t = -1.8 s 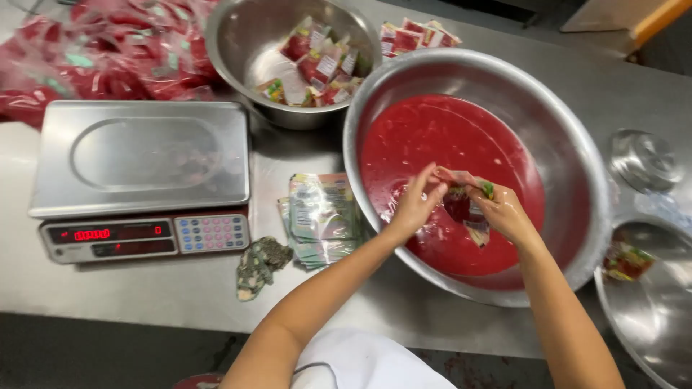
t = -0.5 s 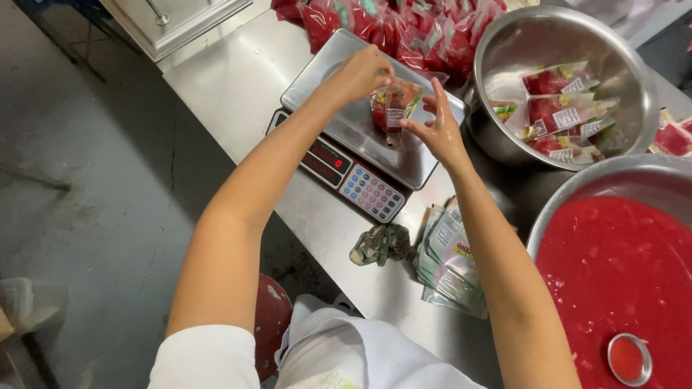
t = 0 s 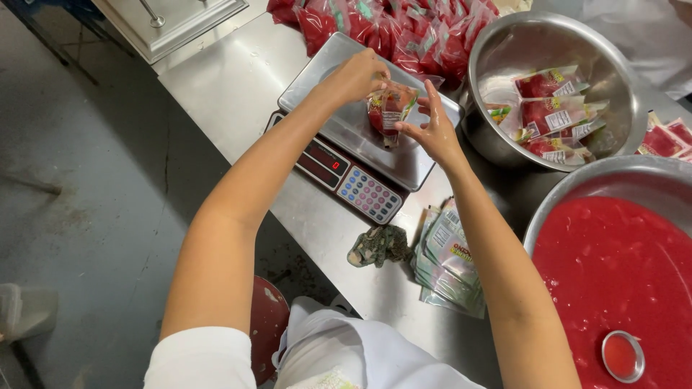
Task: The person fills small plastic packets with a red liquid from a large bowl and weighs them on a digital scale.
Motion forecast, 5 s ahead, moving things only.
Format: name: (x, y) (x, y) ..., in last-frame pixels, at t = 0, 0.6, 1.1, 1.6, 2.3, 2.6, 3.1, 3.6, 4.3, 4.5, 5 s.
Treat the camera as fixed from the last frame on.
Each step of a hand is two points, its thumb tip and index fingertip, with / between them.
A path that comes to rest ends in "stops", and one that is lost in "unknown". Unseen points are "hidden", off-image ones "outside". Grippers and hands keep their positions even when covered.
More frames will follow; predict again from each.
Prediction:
printed plastic packet of red marinade: (390, 110) (391, 110) (404, 111) (485, 168) (594, 241) (666, 362) outside (597, 271) (382, 106) (387, 101) (386, 100)
left hand: (386, 85)/(386, 80) (385, 85)/(387, 79) (384, 65)/(385, 56) (488, 141)/(495, 130) (557, 185)/(563, 166) (626, 335)/(634, 323) outside (603, 238)/(609, 232) (360, 78)/(361, 73) (362, 70)/(361, 74) (363, 68)/(362, 76)
right hand: (396, 125)/(428, 80) (388, 123)/(422, 78) (428, 103)/(427, 95) (521, 141)/(514, 136) (625, 231)/(636, 226) outside/(687, 335) outside (618, 265)/(627, 257) (385, 106)/(400, 90) (400, 108)/(423, 72) (394, 104)/(417, 59)

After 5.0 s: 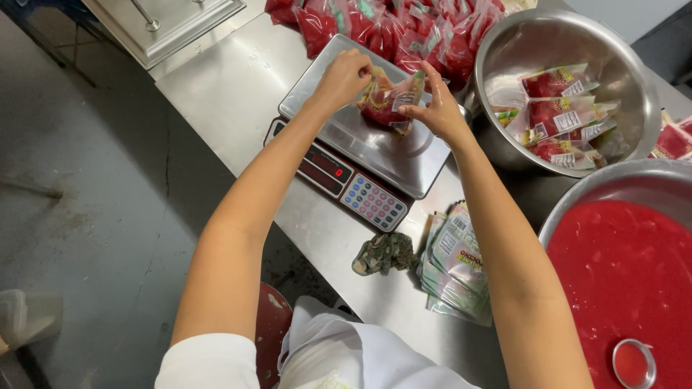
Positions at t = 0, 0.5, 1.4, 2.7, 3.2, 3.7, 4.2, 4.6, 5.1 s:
printed plastic packet of red marinade: (389, 104) (381, 104) (539, 85) stops
printed plastic packet with barcode: (463, 251) (463, 251) (463, 251) (463, 249) (481, 241) (466, 223) (536, 222) (621, 275) (611, 266)
left hand: (365, 72)/(364, 81) (371, 80)/(371, 75) (297, 138)/(301, 136) (449, 270)/(460, 264) (476, 248)/(481, 246) (489, 249)/(479, 230) (546, 241)/(571, 237) (648, 303)/(679, 302) (614, 262)/(644, 259)
right hand: (398, 110)/(421, 63) (386, 101)/(390, 97) (563, 65)/(562, 66) (559, 356)/(572, 341) (493, 280)/(511, 272) (479, 245)/(488, 239) (555, 264)/(590, 258) (611, 310)/(627, 302) (629, 356)/(652, 343)

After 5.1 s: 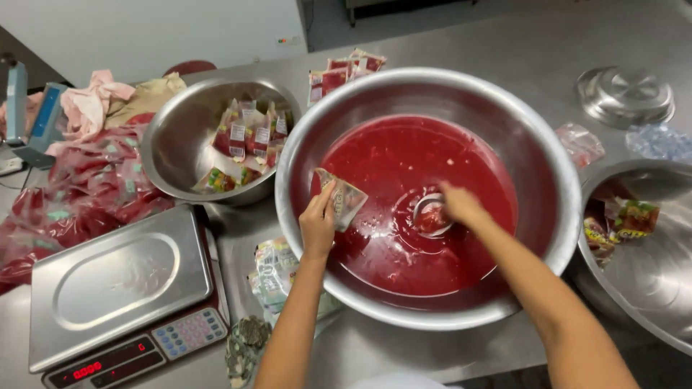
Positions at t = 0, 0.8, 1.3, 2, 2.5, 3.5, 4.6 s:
printed plastic packet with barcode: (341, 199) (332, 192) (336, 196) (349, 190) (352, 194) (354, 196) (362, 207)
small round metal cup: (432, 215) (482, 187) stops
left hand: (331, 199)/(335, 183) (327, 196)/(331, 179) (328, 191)/(332, 179) (345, 186)/(346, 172) (349, 192)/(352, 177) (350, 191)/(352, 176) (362, 172)/(366, 174)
right hand: (441, 211)/(441, 190) (393, 172)/(399, 173) (399, 229)/(391, 223) (432, 193)/(421, 183) (415, 242)/(404, 228) (438, 191)/(426, 181) (365, 199)/(362, 184)

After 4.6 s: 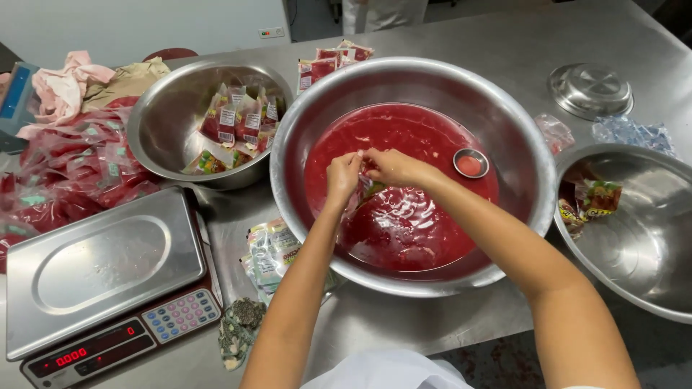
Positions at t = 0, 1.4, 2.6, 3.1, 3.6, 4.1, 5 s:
printed plastic packet with barcode: (361, 188) (363, 159) (320, 159) (108, 262) (98, 272) (110, 263) (342, 174)
left hand: (362, 153)/(365, 156) (355, 134)/(359, 136) (298, 132)/(304, 131) (133, 219)/(106, 212) (144, 224)/(97, 217) (114, 237)/(111, 240) (338, 142)/(341, 138)
right hand: (366, 177)/(362, 163) (393, 166)/(390, 155) (364, 121)/(352, 118) (382, 202)/(370, 195) (379, 175)/(372, 174) (365, 168)/(363, 168) (378, 200)/(375, 199)

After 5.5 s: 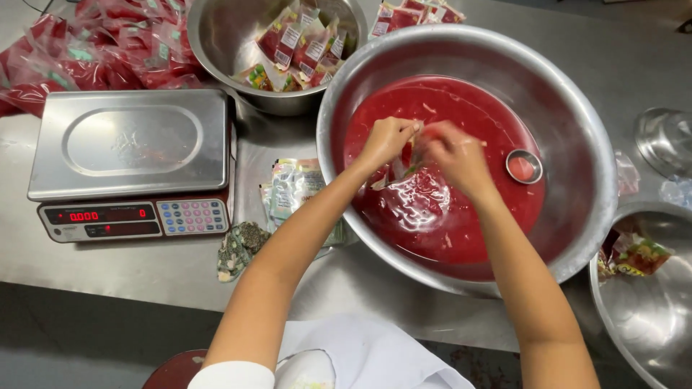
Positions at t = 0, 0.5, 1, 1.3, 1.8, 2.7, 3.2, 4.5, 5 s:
printed plastic packet with barcode: (400, 157) (255, 103) (136, 153) (136, 153) (140, 153) (274, 101) (404, 165) (389, 160) (394, 157)
left hand: (420, 125)/(423, 129) (246, 68)/(229, 86) (187, 128)/(152, 95) (184, 139)/(145, 107) (167, 134)/(162, 114) (265, 58)/(274, 53) (415, 138)/(417, 133) (406, 132)/(410, 133) (401, 130)/(403, 134)
right hand: (426, 143)/(419, 132) (431, 189)/(419, 190) (427, 190)/(413, 178) (423, 173)/(409, 170) (419, 163)/(415, 153) (418, 166)/(417, 168) (455, 157)/(446, 137) (403, 161)/(401, 158) (406, 147)/(400, 136)

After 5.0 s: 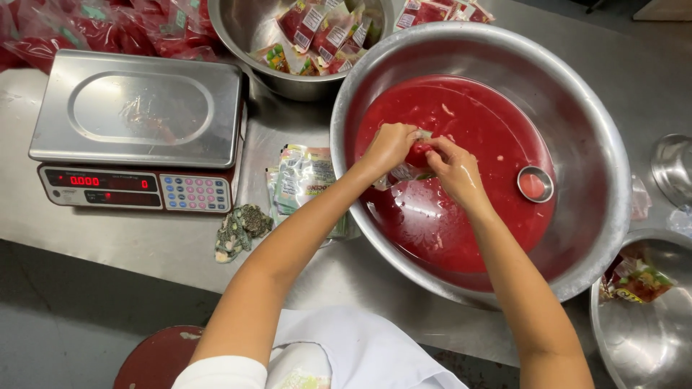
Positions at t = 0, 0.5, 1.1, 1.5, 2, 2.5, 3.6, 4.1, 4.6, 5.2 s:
printed plastic packet with barcode: (409, 162) (417, 153) (423, 175) (422, 166) (227, 101) (153, 122) (273, 53) (424, 174) (417, 154) (423, 163)
left hand: (419, 135)/(420, 138) (433, 140)/(429, 137) (432, 148)/(436, 153) (429, 142)/(435, 146) (208, 91)/(213, 89) (184, 115)/(166, 67) (258, 22)/(263, 12) (439, 142)/(446, 137) (434, 150)/(441, 147) (433, 138)/(439, 135)
right hand: (423, 154)/(419, 142) (415, 168)/(417, 155) (435, 177)/(433, 175) (462, 154)/(453, 151) (456, 224)/(459, 213) (462, 205)/(455, 203) (459, 216)/(454, 210) (478, 170)/(475, 163) (416, 181)/(419, 178) (426, 173)/(415, 161)

